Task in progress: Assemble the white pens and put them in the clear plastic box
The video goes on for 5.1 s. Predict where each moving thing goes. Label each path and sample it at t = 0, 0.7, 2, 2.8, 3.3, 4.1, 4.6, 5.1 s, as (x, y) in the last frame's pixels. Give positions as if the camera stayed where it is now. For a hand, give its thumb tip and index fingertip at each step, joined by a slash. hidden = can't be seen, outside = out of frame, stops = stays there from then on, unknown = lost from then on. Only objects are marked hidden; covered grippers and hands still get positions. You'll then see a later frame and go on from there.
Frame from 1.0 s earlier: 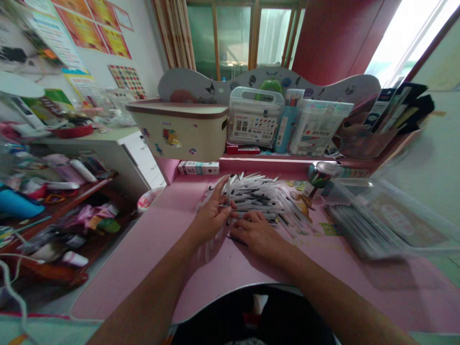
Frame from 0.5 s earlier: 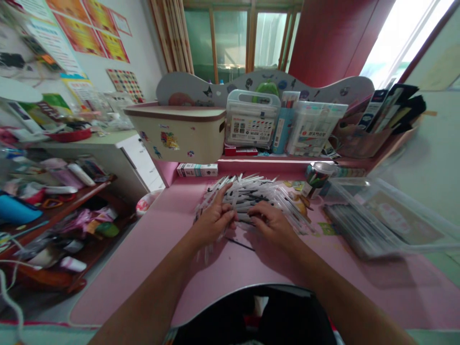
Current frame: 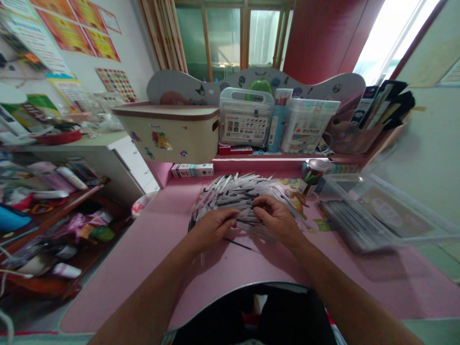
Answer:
white pen: (243, 213) (242, 214) (243, 216) (243, 216) (209, 201) (196, 211) stops
left hand: (234, 222)/(243, 218) (234, 223)/(245, 217) (234, 225)/(244, 218) (233, 225)/(244, 218) (213, 195)/(212, 188) (203, 192)/(203, 187) stops
right hand: (255, 210)/(252, 206) (252, 212)/(250, 211) (252, 212)/(254, 221) (253, 210)/(257, 221) (243, 243)/(244, 245) (231, 240)/(230, 237) (231, 240)/(229, 235) (230, 237)/(229, 239)

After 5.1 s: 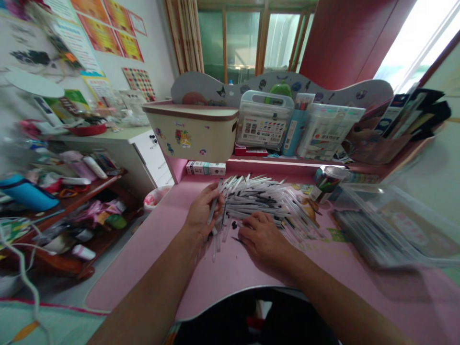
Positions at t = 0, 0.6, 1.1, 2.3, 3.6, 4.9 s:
white pen: (213, 209) (231, 219) (238, 231) (241, 205) (260, 216) (396, 212)
left hand: (221, 191)/(221, 185) (243, 209)/(245, 205) (249, 208)/(246, 209) (245, 203)/(241, 203) (251, 210)/(251, 208) (218, 187)/(217, 184)
right hand: (241, 237)/(240, 239) (265, 214)/(261, 214) (272, 205)/(271, 209) (265, 210)/(268, 214) (270, 223)/(271, 228) (394, 197)/(406, 203)

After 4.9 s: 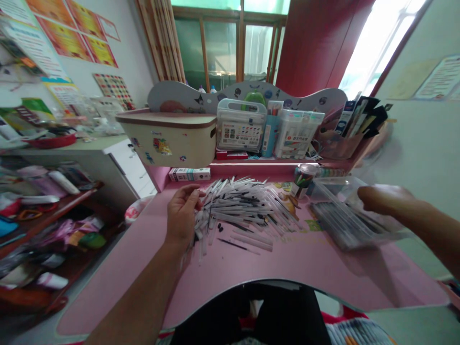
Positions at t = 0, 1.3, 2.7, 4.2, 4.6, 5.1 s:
white pen: hidden hidden (203, 201) (211, 208) (222, 223) (211, 198)
thin black ink refill: (236, 245) (236, 245) (229, 239) (238, 217) (241, 218) hidden
left hand: (199, 192)/(198, 188) (197, 199)/(198, 200) (199, 191)/(197, 196) (226, 213)/(223, 210) (233, 226)/(234, 223) (215, 200)/(213, 197)
right hand: (355, 186)/(363, 191) (245, 237)/(249, 240) (243, 243)/(243, 245) (261, 209)/(256, 213) (263, 204)/(257, 208) (227, 244)/(216, 235)

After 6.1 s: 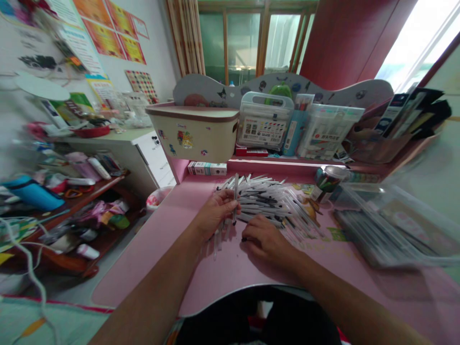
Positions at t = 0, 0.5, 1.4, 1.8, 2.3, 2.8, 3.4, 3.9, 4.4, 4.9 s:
white pen: (235, 197) (247, 221) (256, 219) (256, 219) (256, 219) (256, 220) stops
small black pen tip: (244, 240) (260, 218) hidden hidden hidden hidden hidden hidden hidden hidden
left hand: (241, 203)/(237, 199) (251, 224)/(249, 222) (250, 228)/(250, 226) (249, 228)/(249, 228) (249, 227)/(249, 228) (249, 228)/(250, 229) (250, 230)/(250, 232) stops
right hand: (245, 242)/(244, 243) (264, 222)/(259, 222) (277, 216)/(273, 216) (275, 218)/(271, 217) (274, 216)/(270, 213) (274, 218)/(270, 216) (272, 218)/(271, 214) (273, 213)/(276, 223) (272, 214)/(275, 223) (271, 215)/(272, 221)

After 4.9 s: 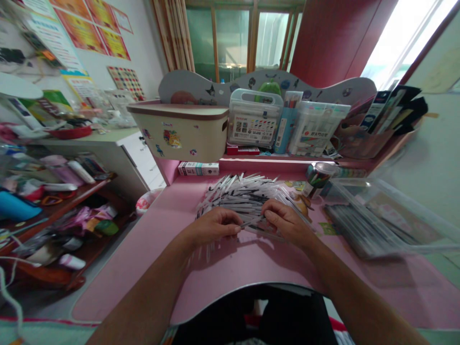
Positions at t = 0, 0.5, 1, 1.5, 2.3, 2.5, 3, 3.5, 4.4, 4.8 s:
white pen: (252, 221) (252, 222) (251, 222) (251, 225) (257, 194) (257, 194) (257, 207) (257, 208) (245, 222) (243, 219)
clear pen cap: hidden hidden hidden hidden hidden hidden hidden (214, 203) (220, 198) (225, 198)
left hand: (244, 233)/(242, 233) (244, 233)/(242, 233) (243, 234)/(242, 233) (243, 236)/(243, 236) (205, 200)/(203, 203) (210, 210)/(208, 209) (212, 214)/(211, 211) (211, 213)/(213, 210) (222, 195)/(223, 190) (226, 196)/(226, 193)
right hand: (264, 213)/(265, 219) (264, 214)/(265, 221) (264, 216)/(266, 221) (260, 222)/(262, 222) (272, 205)/(267, 199) (272, 205)/(268, 200) (276, 214)/(272, 208) (272, 210)/(267, 208) (253, 231)/(252, 235) (253, 227)/(252, 232)

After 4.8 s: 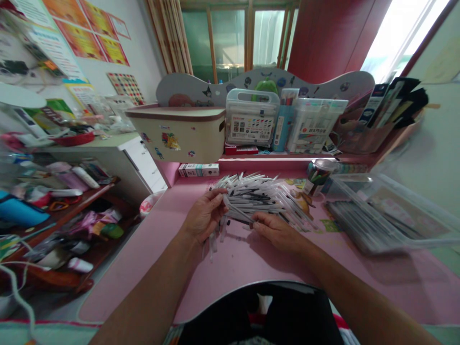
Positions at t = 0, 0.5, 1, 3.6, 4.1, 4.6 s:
white pen: (243, 218) (249, 211) (248, 211) hidden hidden hidden
left hand: (225, 196)/(225, 193) (230, 200)/(230, 203) (231, 201)/(228, 211) (231, 202)/(230, 198) (232, 204)/(232, 202) (198, 183)/(198, 184)
right hand: (253, 226)/(252, 231) (259, 219)/(256, 224) (259, 218)/(258, 227) unknown

